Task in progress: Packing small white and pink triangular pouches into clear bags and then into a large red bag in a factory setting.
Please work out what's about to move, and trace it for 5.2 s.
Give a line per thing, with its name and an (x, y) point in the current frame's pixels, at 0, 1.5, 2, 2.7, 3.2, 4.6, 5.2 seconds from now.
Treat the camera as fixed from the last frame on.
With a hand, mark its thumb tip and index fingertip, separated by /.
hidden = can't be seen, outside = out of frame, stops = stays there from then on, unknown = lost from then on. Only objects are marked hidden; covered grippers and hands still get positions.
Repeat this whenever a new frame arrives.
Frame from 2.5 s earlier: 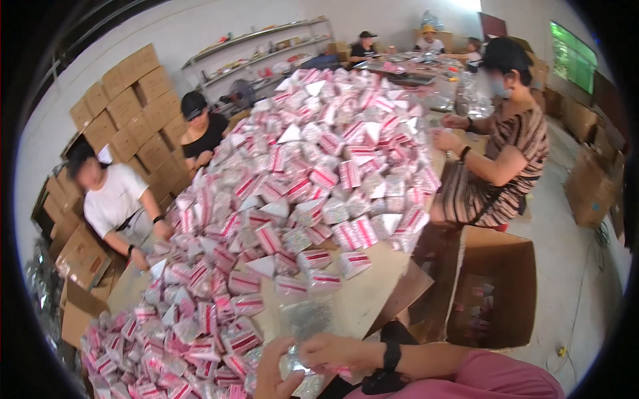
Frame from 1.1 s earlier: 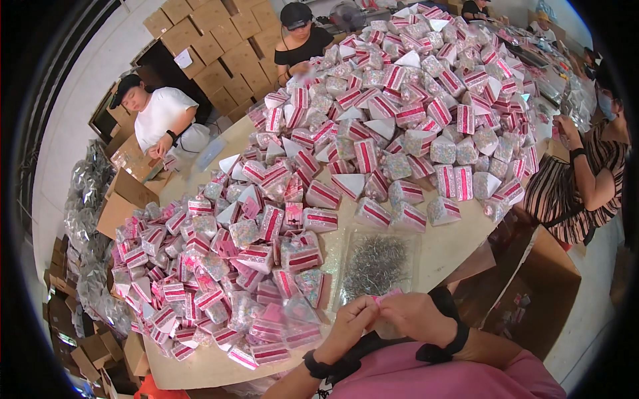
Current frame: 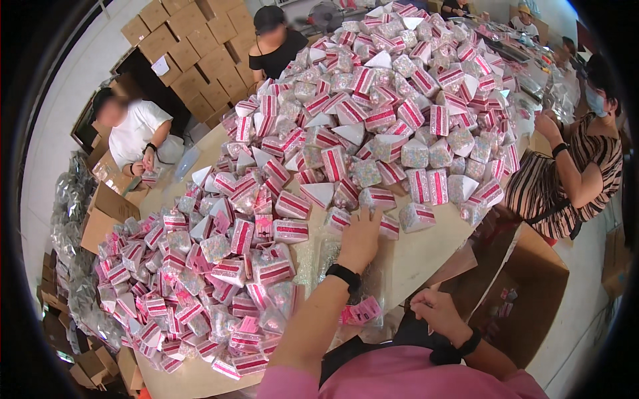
white and pink triangular pouch: (384, 226) (333, 307) (319, 313) (320, 316) (319, 316) (164, 253) (215, 218)
left hand: (370, 231)/(375, 211) (318, 309)/(331, 289) (317, 327)/(311, 291) (329, 329)/(309, 293) (333, 331)/(304, 293) (159, 274)/(152, 264) (356, 314)/(353, 308)
right hand: (414, 306)/(413, 306) (362, 308)/(359, 305) (354, 325)/(346, 322) (352, 325)/(348, 321) (352, 323)/(349, 321) (356, 320)/(348, 310) (394, 306)/(388, 304)

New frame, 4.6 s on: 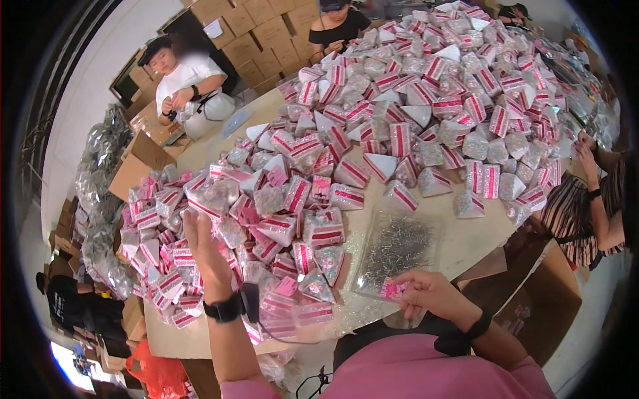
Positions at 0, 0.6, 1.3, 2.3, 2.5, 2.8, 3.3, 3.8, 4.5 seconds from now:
white and pink triangular pouch: (207, 200) (270, 173) stops
pink hang tag: (395, 289) (411, 286) (381, 270) (374, 285) (371, 286) (372, 286) (374, 287) (383, 294) (390, 298)
left hand: (203, 218)/(194, 210) (398, 292)/(396, 284) (375, 272)/(374, 266) (363, 268)/(364, 269) (361, 269)/(361, 270) (362, 269)/(362, 269) (363, 268)/(365, 271) (368, 272)/(372, 276) (378, 281)/(380, 287)
right hand: (405, 294)/(396, 284) (436, 288)/(430, 286) (423, 272)/(419, 267) (398, 257)/(394, 254) (397, 253)/(396, 252) (394, 244)/(395, 242) (401, 233)/(397, 232) (400, 252)/(398, 254) (389, 268)/(389, 269)

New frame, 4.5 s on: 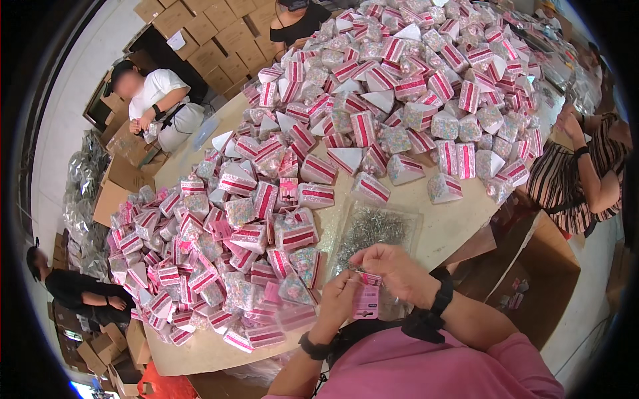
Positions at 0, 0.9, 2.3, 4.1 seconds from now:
white and pink triangular pouch: (444, 189) (444, 189) (444, 189) (452, 204)
pink hang tag: (367, 296) (366, 290) (382, 311) hidden
left hand: (357, 277)/(360, 283) (363, 284)/(354, 276) (354, 302)/(352, 299) (453, 213)/(440, 199)
right hand: (364, 265)/(365, 266) (365, 265)/(365, 267) (360, 299)/(360, 303) (475, 273)/(471, 274)

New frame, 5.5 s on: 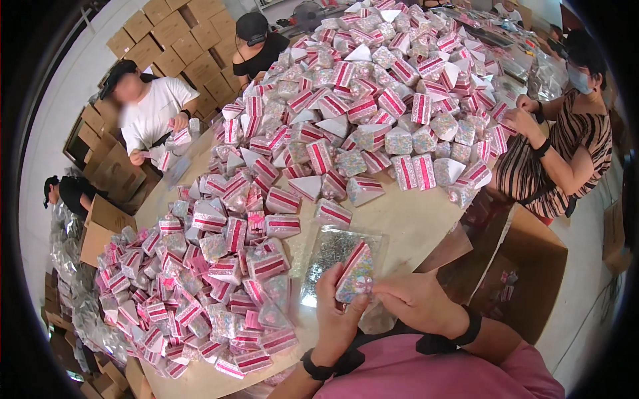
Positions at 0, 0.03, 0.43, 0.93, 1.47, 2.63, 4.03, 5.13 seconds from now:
white and pink triangular pouch: (354, 272) (354, 273) (354, 277) (355, 277) (350, 274) (346, 271) (181, 264) hidden
right hand: (382, 297)/(376, 288) (382, 297)/(376, 288) (384, 298)/(375, 291) (384, 302)/(382, 294) (380, 299)/(378, 292) (376, 292)/(376, 291) (361, 297)/(363, 300) (362, 294)/(363, 298)

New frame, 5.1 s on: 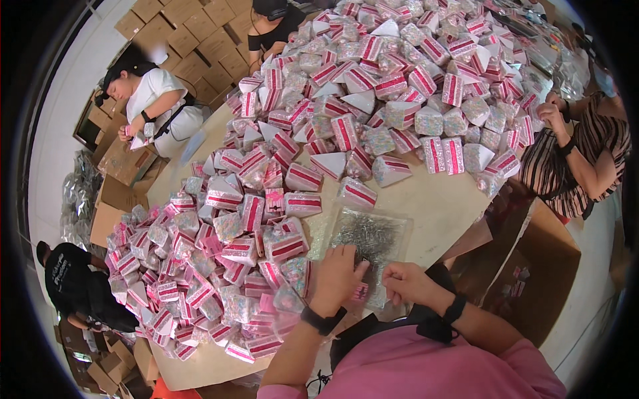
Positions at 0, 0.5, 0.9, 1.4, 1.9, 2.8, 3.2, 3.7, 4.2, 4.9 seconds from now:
pink hang tag: (359, 291) (359, 291) (359, 291) (359, 291) (359, 291) (361, 290) (352, 279) (339, 264) (346, 263) (371, 290)
left hand: (359, 261)/(354, 258) (339, 244)/(337, 249) (345, 250)/(347, 256) (358, 257)/(360, 261) (353, 259)/(352, 263) (355, 292)/(358, 281) (360, 292)/(362, 284) (330, 255)/(330, 255) (336, 257)/(338, 257) (352, 274)/(349, 275)
right hand: (383, 282)/(384, 285) (383, 277)/(384, 282) (371, 268)/(368, 264) (366, 264)/(366, 263) (378, 244)/(374, 244) (383, 248)/(385, 255) (386, 250)/(387, 256) (383, 255)/(382, 254) (368, 267)/(367, 264) (361, 268)/(358, 270)

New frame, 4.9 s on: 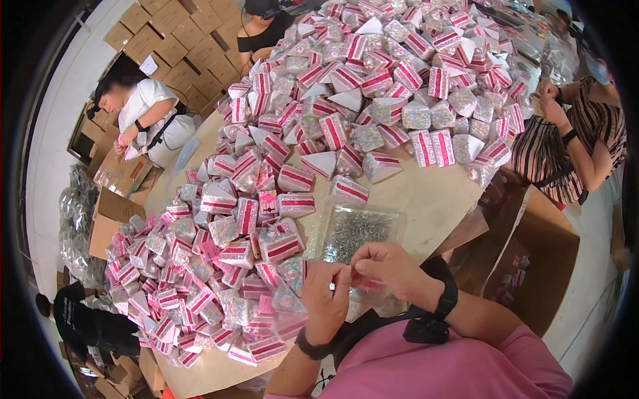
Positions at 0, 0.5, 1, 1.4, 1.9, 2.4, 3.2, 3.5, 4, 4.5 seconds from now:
white and pink triangular pouch: (348, 192) (348, 192) (348, 192) (348, 192) (348, 192) (352, 191) (315, 182) (301, 218) (287, 253) (307, 271)
pink hang tag: (367, 284) (370, 301) hidden hidden hidden hidden hidden hidden (442, 254) hidden
clear plastic tray of metal pins: (360, 246) (360, 246) (360, 246) (360, 246) (360, 246) (360, 246) (366, 247) (364, 246) (394, 229) (386, 229)
left hand: (347, 269)/(344, 271) (353, 301)/(360, 262) (350, 278)/(349, 284) (358, 266)/(358, 275) (334, 191)/(340, 171) (342, 188)/(337, 175) (301, 175)/(303, 173) (278, 218)/(281, 198) (270, 276)/(285, 254) (293, 285)/(299, 268)
right hand: (356, 263)/(354, 265) (353, 283)/(355, 291) (354, 285)/(356, 284) (370, 277)/(375, 275) (423, 254)/(423, 253) (423, 255)/(422, 256) (397, 256)/(396, 262) (391, 249)/(394, 253) (428, 228)/(428, 233) (395, 265)/(389, 264)

